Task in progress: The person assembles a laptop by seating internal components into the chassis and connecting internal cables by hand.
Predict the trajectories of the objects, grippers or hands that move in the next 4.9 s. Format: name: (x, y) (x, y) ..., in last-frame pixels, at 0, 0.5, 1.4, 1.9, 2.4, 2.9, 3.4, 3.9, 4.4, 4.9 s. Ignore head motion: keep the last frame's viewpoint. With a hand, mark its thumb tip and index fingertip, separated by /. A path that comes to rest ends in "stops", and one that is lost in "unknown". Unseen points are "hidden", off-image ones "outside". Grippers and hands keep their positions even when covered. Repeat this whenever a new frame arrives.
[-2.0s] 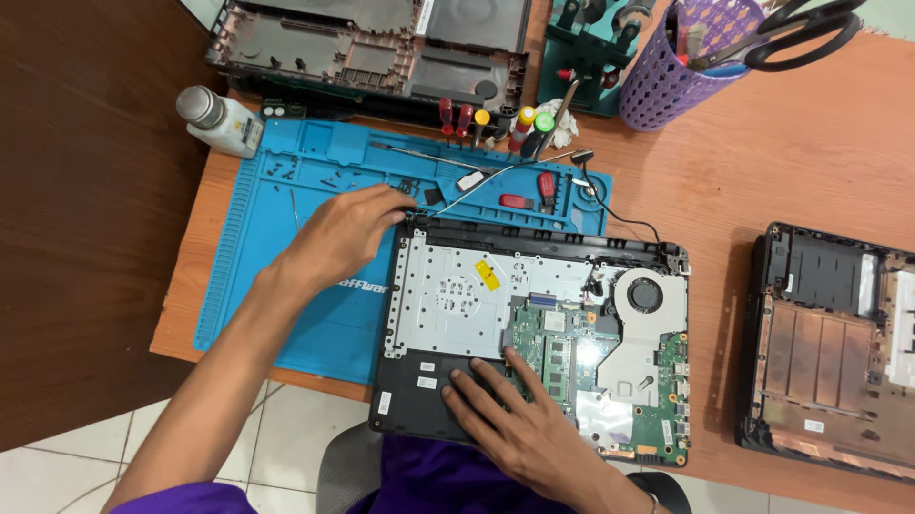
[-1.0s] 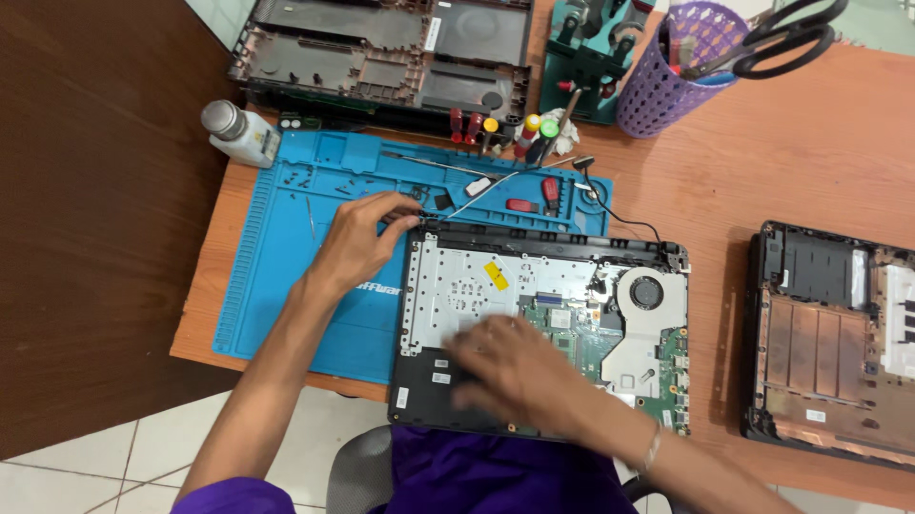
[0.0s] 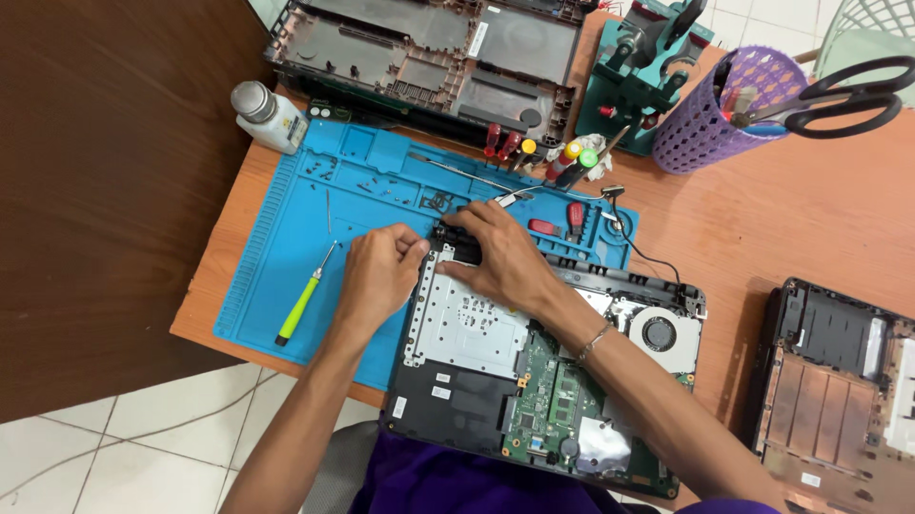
left hand: (424, 242)/(418, 249) (433, 239)/(423, 243) (457, 220)/(460, 247) (453, 226)/(457, 243) (454, 230)/(467, 247) (454, 229)/(465, 231) (456, 234)/(456, 230) (452, 233)/(447, 227) (446, 227)/(442, 218) (462, 226)/(468, 234)
right hand: (438, 271)/(446, 219) (482, 248)/(492, 234) (481, 246)/(482, 248) (479, 244)/(484, 247) (480, 243)/(484, 249) (481, 241)/(485, 244) (482, 242)/(485, 245) (481, 243)/(485, 248) (481, 240)/(486, 245) (485, 240)/(494, 247)

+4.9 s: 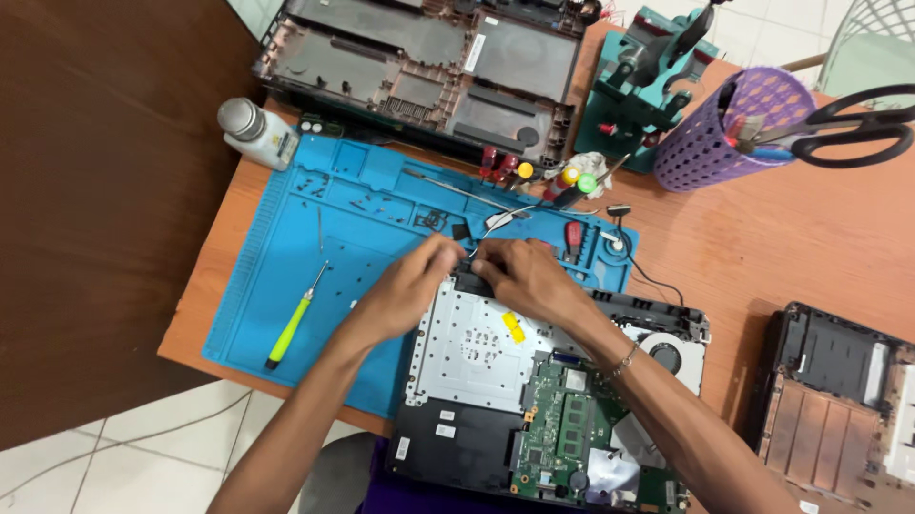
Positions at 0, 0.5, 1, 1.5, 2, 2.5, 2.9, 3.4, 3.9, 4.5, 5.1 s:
left hand: (450, 253)/(458, 257) (448, 271)/(435, 255) (445, 266)/(439, 256) (454, 262)/(439, 252) (454, 253)/(440, 249) (452, 255)/(439, 252) (453, 258)/(439, 252) (452, 251)/(433, 257) (457, 248)/(430, 256) (446, 226)/(408, 274) (445, 246)/(464, 269)

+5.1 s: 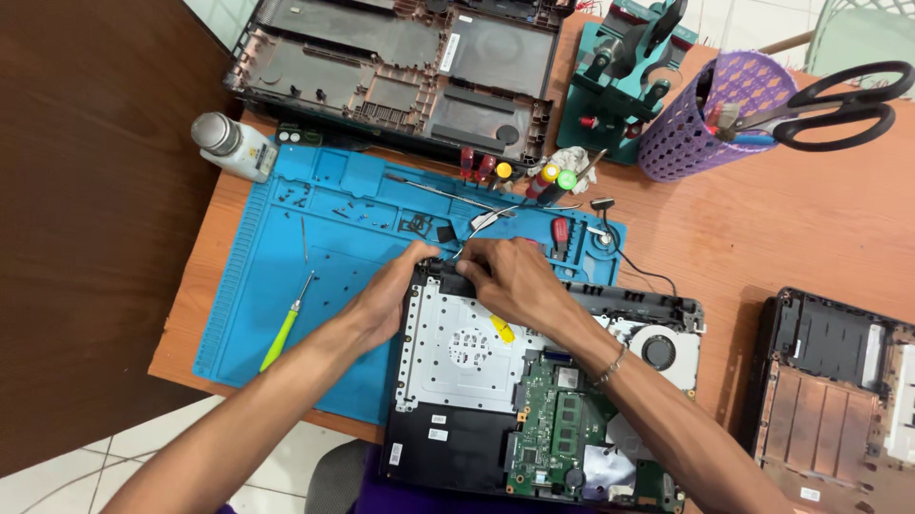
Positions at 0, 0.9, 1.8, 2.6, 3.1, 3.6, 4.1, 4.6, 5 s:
thin white and black antenna cable: (478, 228) (477, 231) (497, 222) (505, 222) (511, 220) (512, 220) (511, 222) (508, 223) (501, 218)
left hand: (430, 251)/(451, 273) (432, 247)/(448, 278) (421, 260)/(417, 254) (412, 264)/(402, 263) (419, 268)/(410, 262) (419, 277)/(405, 265) (422, 279)/(408, 263) (420, 268)/(413, 259) (425, 285)/(419, 252)
right hand: (459, 267)/(466, 268) (461, 272)/(470, 275) (436, 267)/(435, 254) (440, 276)/(442, 261) (457, 272)/(450, 256) (459, 276)/(457, 262) (446, 277)/(445, 259) (446, 281)/(443, 258) (443, 289)/(442, 250)

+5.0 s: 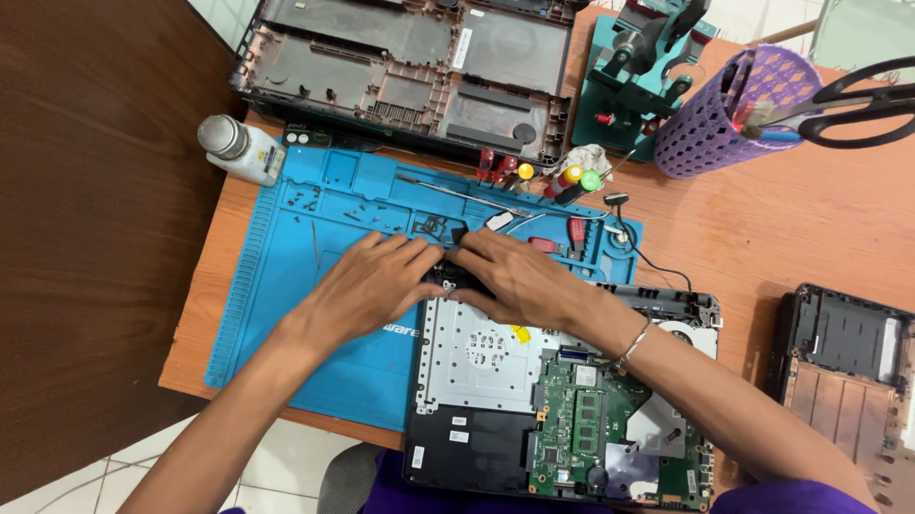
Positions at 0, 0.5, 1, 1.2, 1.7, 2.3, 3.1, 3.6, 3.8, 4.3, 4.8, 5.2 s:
left hand: (436, 294)/(430, 260) (437, 289)/(421, 270) (439, 288)/(425, 269) (439, 289)/(422, 272) (442, 290)/(423, 273) (441, 289)/(424, 270) (441, 287)/(422, 274) (443, 286)/(421, 273) (437, 301)/(426, 266) (443, 291)/(418, 280) (445, 292)/(419, 280) (436, 293)/(420, 272)
right hand: (455, 298)/(454, 259) (459, 281)/(455, 267) (458, 285)/(454, 269) (460, 285)/(456, 271) (459, 286)/(462, 275) (451, 285)/(456, 268) (451, 287)/(457, 273) (462, 285)/(456, 273) (454, 290)/(453, 267) (458, 288)/(461, 275) (458, 290)/(463, 277) (467, 290)/(484, 264)

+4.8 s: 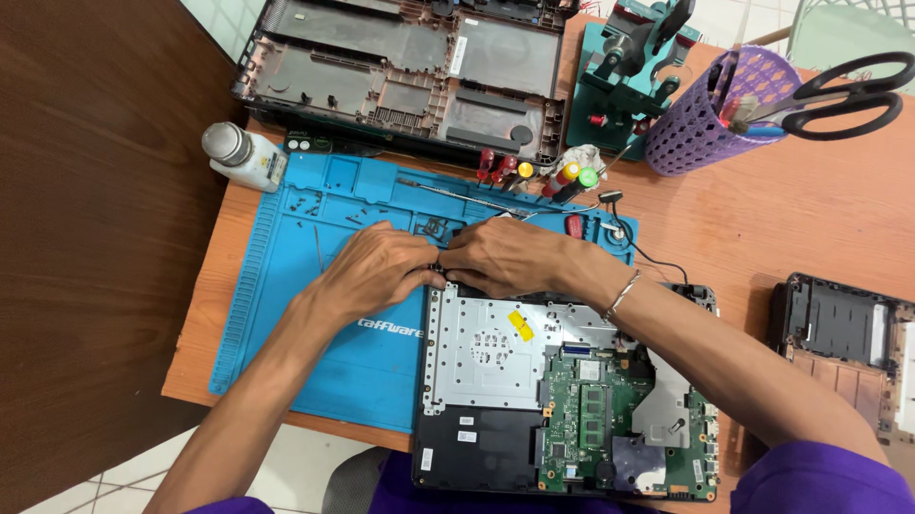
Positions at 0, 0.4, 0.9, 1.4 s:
thin white and black antenna cable: (525, 217) (519, 221) (488, 249) (488, 249)
left hand: (442, 285)/(417, 274) (433, 285)/(418, 265) (428, 512)/(423, 435) (422, 501)/(404, 460)
right hand: (455, 282)/(459, 270) (464, 281)/(480, 257) (492, 511)/(464, 457) outside/(482, 492)

